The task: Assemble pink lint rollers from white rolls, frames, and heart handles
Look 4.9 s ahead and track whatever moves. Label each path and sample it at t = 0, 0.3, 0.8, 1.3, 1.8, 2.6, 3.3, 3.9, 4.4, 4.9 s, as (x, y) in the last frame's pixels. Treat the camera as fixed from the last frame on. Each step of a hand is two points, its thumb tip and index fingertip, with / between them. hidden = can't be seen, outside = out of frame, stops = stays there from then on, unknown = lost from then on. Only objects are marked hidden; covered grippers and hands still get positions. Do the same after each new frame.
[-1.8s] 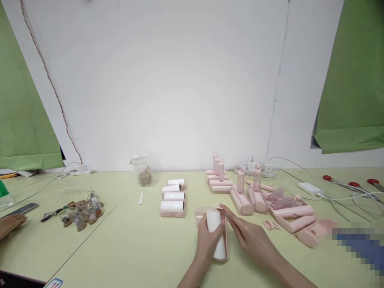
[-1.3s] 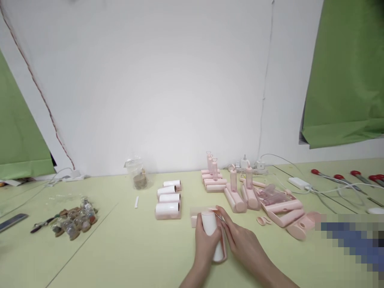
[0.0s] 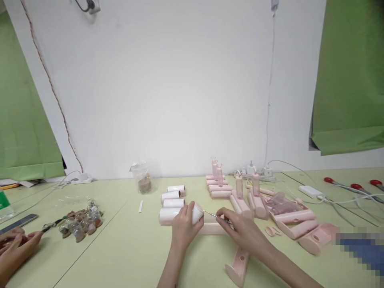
small screwdriver: (221, 218) (220, 222) (222, 221) (225, 189) (210, 190) (240, 173) (282, 260) hidden hidden hidden
white lint roll: (194, 214) (196, 217) (192, 218) (192, 204) (200, 207) (213, 218) (171, 221) (172, 224) stops
pink roller frame: (239, 265) (239, 265) (239, 265) (239, 265) (239, 265) (239, 265) (245, 257) (275, 201) hidden hidden
translucent pink roller cover: (210, 226) (210, 226) (210, 226) (210, 226) (210, 226) (217, 226) (174, 231) (175, 233) (170, 234) (170, 234)
pink roller frame: (241, 206) (241, 206) (241, 206) (241, 206) (241, 206) (241, 206) (241, 206) (241, 206) (241, 206) (217, 214)
translucent pink handle: (239, 187) (239, 187) (239, 187) (239, 187) (239, 187) (239, 187) (239, 187) (239, 187) (236, 191) (226, 205)
pink heart loop: (238, 174) (238, 174) (238, 174) hidden hidden hidden hidden hidden hidden (229, 198)
left hand: (198, 216)/(196, 204) (200, 218)/(197, 206) (194, 221)/(196, 211) (192, 199)/(188, 192) (206, 209)/(198, 198) (223, 227)/(220, 207) (176, 232)/(177, 216) (172, 227)/(169, 213) (205, 245)/(202, 221) (216, 225)/(207, 207)
right hand: (220, 216)/(219, 221) (217, 219)/(216, 224) (219, 220)/(222, 228) (224, 186)/(226, 186) (203, 190)/(204, 191) (260, 161)/(243, 168) (263, 269)/(260, 276) (279, 199)/(283, 204) (229, 192)/(230, 194) (220, 205)/(226, 211)

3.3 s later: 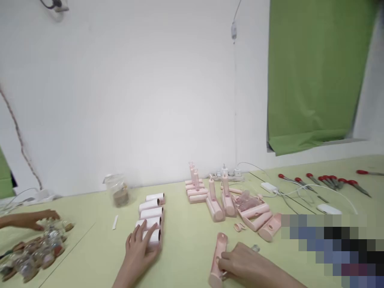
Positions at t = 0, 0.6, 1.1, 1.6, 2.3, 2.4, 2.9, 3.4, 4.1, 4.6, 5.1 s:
small screwdriver: (247, 254) hidden hidden hidden (213, 225) (216, 228) hidden hidden hidden hidden hidden
pink roller frame: (218, 259) (242, 201) hidden hidden hidden hidden hidden hidden hidden hidden hidden
white lint roll: hidden hidden hidden hidden (173, 232) (169, 230) (172, 232) (178, 243) (177, 236) (177, 235) (184, 245)
pink roller frame: (215, 208) (215, 208) (215, 208) (194, 221) (182, 229) (177, 225) (180, 230) (185, 243) (186, 235) (186, 232) (194, 246)
translucent pink handle: (212, 190) (212, 190) (209, 196) (200, 211) (192, 220) (186, 210) (193, 218) (199, 233) (199, 230) (197, 228) (203, 243)
pink heart loop: hidden hidden hidden (203, 204) (208, 208) (200, 198) (210, 207) (213, 223) (210, 214) (215, 216) (215, 216)
translucent pink roller cover: hidden hidden hidden (192, 234) (187, 221) stops
left hand: (154, 247)/(156, 228) (149, 242)/(147, 227) (181, 255)/(178, 231) (193, 231)/(185, 214) (177, 219)/(181, 222) (174, 219)/(176, 219) (177, 220)/(178, 220) (186, 230)/(190, 234) (185, 227)/(188, 231) (186, 226)/(184, 226) (195, 244)/(196, 239)
right hand: (233, 267)/(230, 275) (245, 199)/(248, 202) (204, 196)/(206, 198) (196, 211)/(202, 216) (203, 219)/(203, 221) (207, 214)/(205, 216) (212, 210)/(208, 204) (209, 219)/(223, 231) (219, 219)/(210, 211) (225, 212)/(231, 219) (212, 246)/(211, 248)

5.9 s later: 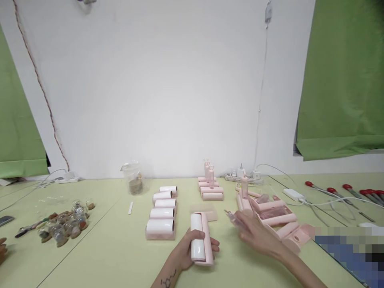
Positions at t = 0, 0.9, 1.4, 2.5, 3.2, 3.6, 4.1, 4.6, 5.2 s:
small screwdriver: hidden (214, 223) (217, 231) (213, 221) (220, 225) (220, 231) (220, 231) (220, 224) (219, 202)
white lint roll: (197, 237) (197, 223) (200, 228) (198, 225) (194, 222) (193, 222) (194, 222) (195, 223) (192, 205)
pink roller frame: (207, 238) (201, 217) (206, 218) (205, 214) (201, 233) stops
translucent pink handle: (236, 221) (245, 226) stops
left hand: (205, 233)/(210, 235) (203, 224)/(199, 214) (205, 230)/(202, 217) (206, 223)/(199, 216) (201, 221)/(191, 213) (197, 221)/(191, 206) (197, 224)/(194, 208) (199, 226)/(195, 212) (199, 205)/(191, 196)
right hand: (243, 230)/(241, 228) (215, 225)/(209, 229) (216, 229)/(213, 240) (215, 230)/(205, 213) (216, 225)/(214, 228) (216, 230)/(210, 235) (214, 228)/(209, 234) (214, 224)/(210, 230) (215, 197)/(211, 202)

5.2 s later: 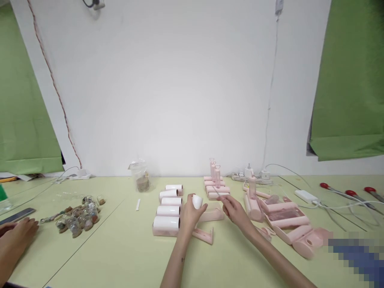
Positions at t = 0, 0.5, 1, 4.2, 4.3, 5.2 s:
white lint roll: (197, 203) (208, 203) (205, 203) (167, 222) stops
pink roller frame: (253, 207) (253, 207) (253, 207) (253, 207) (253, 207) (217, 203)
translucent pink handle: (253, 188) (253, 188) (253, 188) (250, 186) (249, 184) (234, 196)
pink heart loop: hidden hidden hidden (249, 175) (249, 174) (245, 187)
left hand: (204, 204)/(196, 195) (212, 207)/(206, 195) (210, 205)/(203, 196) unknown
right hand: (220, 196)/(217, 201) (221, 196)/(221, 194) (204, 198)/(208, 205) (244, 186)/(250, 187) (242, 185)/(249, 189) (232, 196)/(229, 189)

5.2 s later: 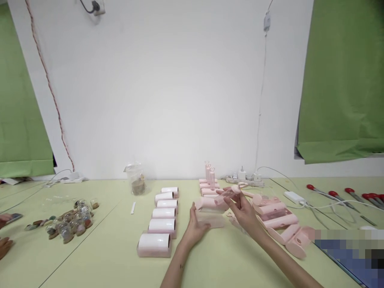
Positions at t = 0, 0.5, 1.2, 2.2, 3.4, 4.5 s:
white lint roll: hidden (205, 223) (197, 228) (198, 237) (201, 234) (196, 231)
pink roller frame: (211, 205) (205, 237) (204, 229) (203, 242) (211, 234) (206, 231)
translucent pink handle: (227, 198) (218, 215) (220, 217) (222, 231) (215, 234) (245, 240)
pink heart loop: (237, 189) (229, 202) hidden (238, 222) stops
left hand: (208, 226)/(197, 207) (203, 219)/(216, 230) (207, 227)/(207, 225) (210, 236)/(210, 240) (213, 235)/(212, 231) (202, 224)/(207, 228)
right hand: (224, 198)/(222, 191) (222, 218)/(218, 209) unknown

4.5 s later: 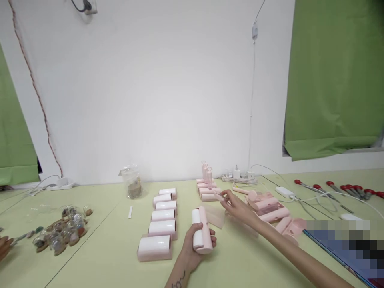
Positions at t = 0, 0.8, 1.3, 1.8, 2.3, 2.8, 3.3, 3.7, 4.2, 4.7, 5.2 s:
small screwdriver: hidden (218, 223) (221, 228) (217, 224) (217, 219) (220, 212) (222, 206) (223, 202) (217, 221) (221, 218) (226, 210)
white lint roll: (197, 230) (197, 222) (200, 225) (202, 225) (205, 224) (190, 224) (187, 225) (191, 220) (195, 223) (200, 217) (208, 216)
pink roller frame: (206, 230) (200, 212) (205, 215) (207, 216) (210, 214) (213, 251) (230, 197) (231, 202) (233, 209) (233, 209) hidden
left hand: (203, 222)/(208, 226) (202, 225)/(198, 218) (201, 231)/(200, 219) (203, 231)/(201, 217) (211, 224)/(203, 217) (197, 218)/(188, 216) (192, 216)/(185, 216) (199, 218)/(191, 215) (201, 222)/(194, 212) (203, 220)/(198, 208) (207, 221)/(205, 206)
right hand: (225, 201)/(223, 198) (215, 223)/(218, 234) (217, 226)/(220, 239) (218, 227)/(209, 211) (215, 220)/(208, 208) (222, 240)/(215, 229) (229, 199)/(232, 201) (222, 205)/(220, 207) (217, 222)/(210, 225) (221, 217)/(216, 225) (220, 208)/(216, 209)

